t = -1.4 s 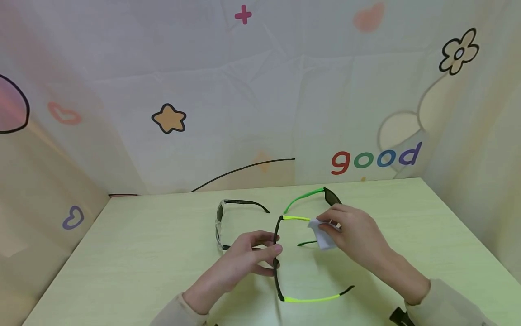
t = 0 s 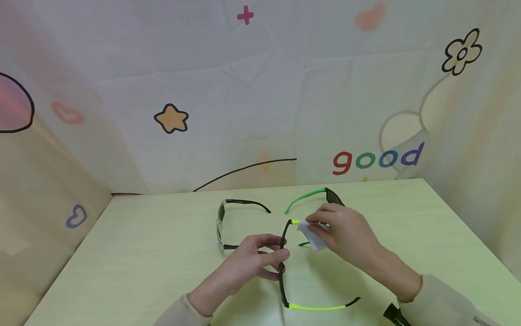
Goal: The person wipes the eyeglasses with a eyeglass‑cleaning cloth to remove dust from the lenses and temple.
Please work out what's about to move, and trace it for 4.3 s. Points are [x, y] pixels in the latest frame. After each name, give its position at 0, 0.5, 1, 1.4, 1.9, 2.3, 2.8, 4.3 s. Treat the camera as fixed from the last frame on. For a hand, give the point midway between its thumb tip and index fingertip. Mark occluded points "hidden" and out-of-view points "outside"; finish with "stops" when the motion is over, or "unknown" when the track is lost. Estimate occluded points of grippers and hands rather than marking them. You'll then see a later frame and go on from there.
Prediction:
black sunglasses with neon yellow temples: [295, 264] [297, 266] [294, 260] [292, 258] [290, 253] [284, 245] [281, 234] [273, 222]
white cleaning cloth: [313, 235] [308, 234] [317, 233] [321, 231] [328, 228] [337, 227] [347, 225] [352, 230]
left hand: [288, 243] [290, 244] [287, 238] [285, 236] [282, 232] [275, 228] [271, 219] [263, 212]
right hand: [306, 223] [302, 223] [311, 219] [316, 218] [324, 216] [332, 216] [342, 213] [345, 218]

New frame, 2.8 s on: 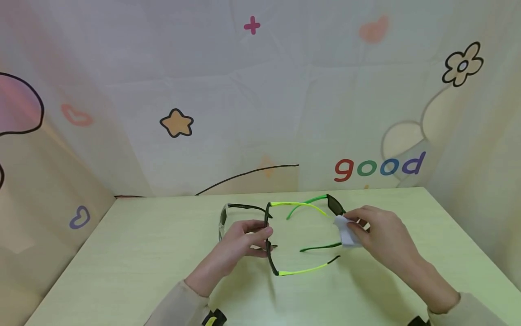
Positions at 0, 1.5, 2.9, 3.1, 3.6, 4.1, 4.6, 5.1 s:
black sunglasses with neon yellow temples: [282, 239] [274, 226] [279, 226] stops
white cleaning cloth: [348, 231] [352, 236] [353, 232] [353, 232] [358, 231] [364, 233] [368, 234] [374, 234]
left hand: [273, 223] [264, 216] [300, 222] [311, 233] [321, 242] [333, 240] [336, 237] [340, 236]
right hand: [343, 219] [346, 224] [347, 219] [348, 219] [353, 218] [361, 220] [366, 222] [369, 224]

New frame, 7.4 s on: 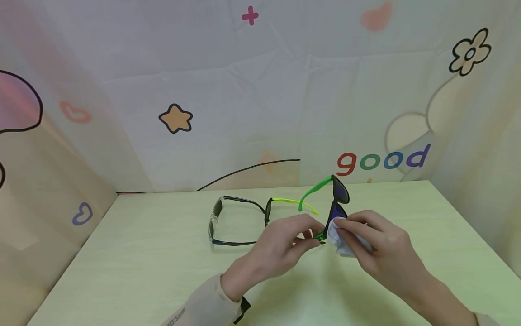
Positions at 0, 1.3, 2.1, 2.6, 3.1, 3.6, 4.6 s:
black sunglasses with green temples: [330, 207] [320, 212] [318, 218] [315, 215] [307, 210] [313, 220] [315, 229]
white cleaning cloth: [342, 237] [330, 242] [328, 237] [321, 248] [330, 242] [343, 219] [336, 228]
left hand: [320, 235] [308, 240] [303, 246] [301, 242] [295, 240] [293, 246] [293, 253]
right hand: [336, 225] [325, 231] [324, 227] [316, 240] [325, 233] [338, 210] [330, 217]

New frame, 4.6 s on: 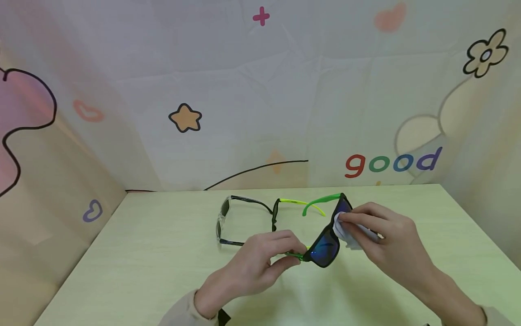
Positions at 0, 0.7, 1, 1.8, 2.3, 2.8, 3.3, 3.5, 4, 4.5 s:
white cleaning cloth: [347, 231] [356, 221] [358, 220] [342, 236] [337, 227] [337, 243] [336, 254] [335, 256] [335, 254] [331, 251]
left hand: [302, 255] [301, 257] [300, 257] [299, 253] [296, 251] [293, 248] [290, 242] [290, 239] [283, 222] [291, 230]
right hand: [340, 220] [348, 210] [350, 209] [336, 225] [332, 218] [328, 235] [326, 243] [325, 243] [324, 239] [325, 237]

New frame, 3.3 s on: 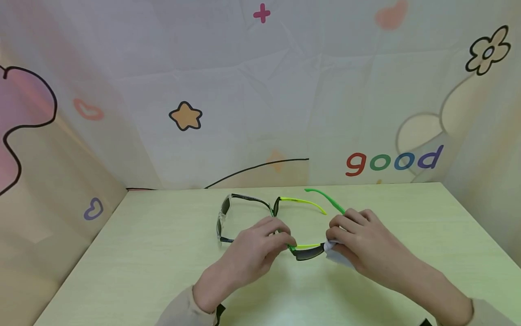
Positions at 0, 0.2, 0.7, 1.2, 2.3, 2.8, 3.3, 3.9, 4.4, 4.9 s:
black sunglasses with green temples: [322, 237] [322, 236] [323, 233] [324, 231] [322, 226] [329, 231] [333, 235] [331, 234] [329, 233] [327, 228]
white cleaning cloth: [337, 253] [336, 255] [335, 253] [332, 249] [327, 246] [314, 247] [312, 246] [311, 237] [310, 239] [309, 241]
left hand: [290, 240] [291, 237] [283, 220] [291, 228] [287, 225] [295, 232] [301, 237] [298, 233] [296, 232] [295, 230]
right hand: [327, 241] [326, 242] [325, 238] [326, 235] [323, 230] [309, 237] [304, 237] [308, 225] [303, 228] [299, 237]

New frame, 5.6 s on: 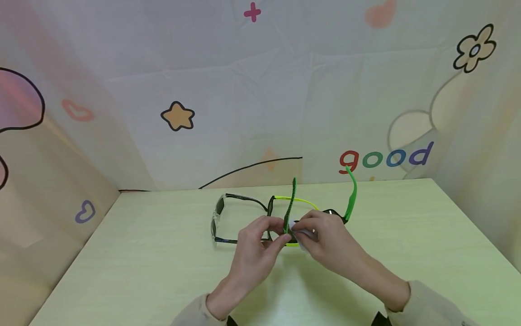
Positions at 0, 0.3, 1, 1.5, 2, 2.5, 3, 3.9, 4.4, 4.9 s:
white cleaning cloth: [301, 234] [303, 238] [301, 235] [300, 230] [317, 218] [314, 219] [321, 216] [321, 218] [317, 221] [316, 226]
right hand: [292, 229] [291, 229] [291, 230] [294, 228] [313, 212] [314, 219] [320, 220] [319, 222] [316, 225] [314, 228]

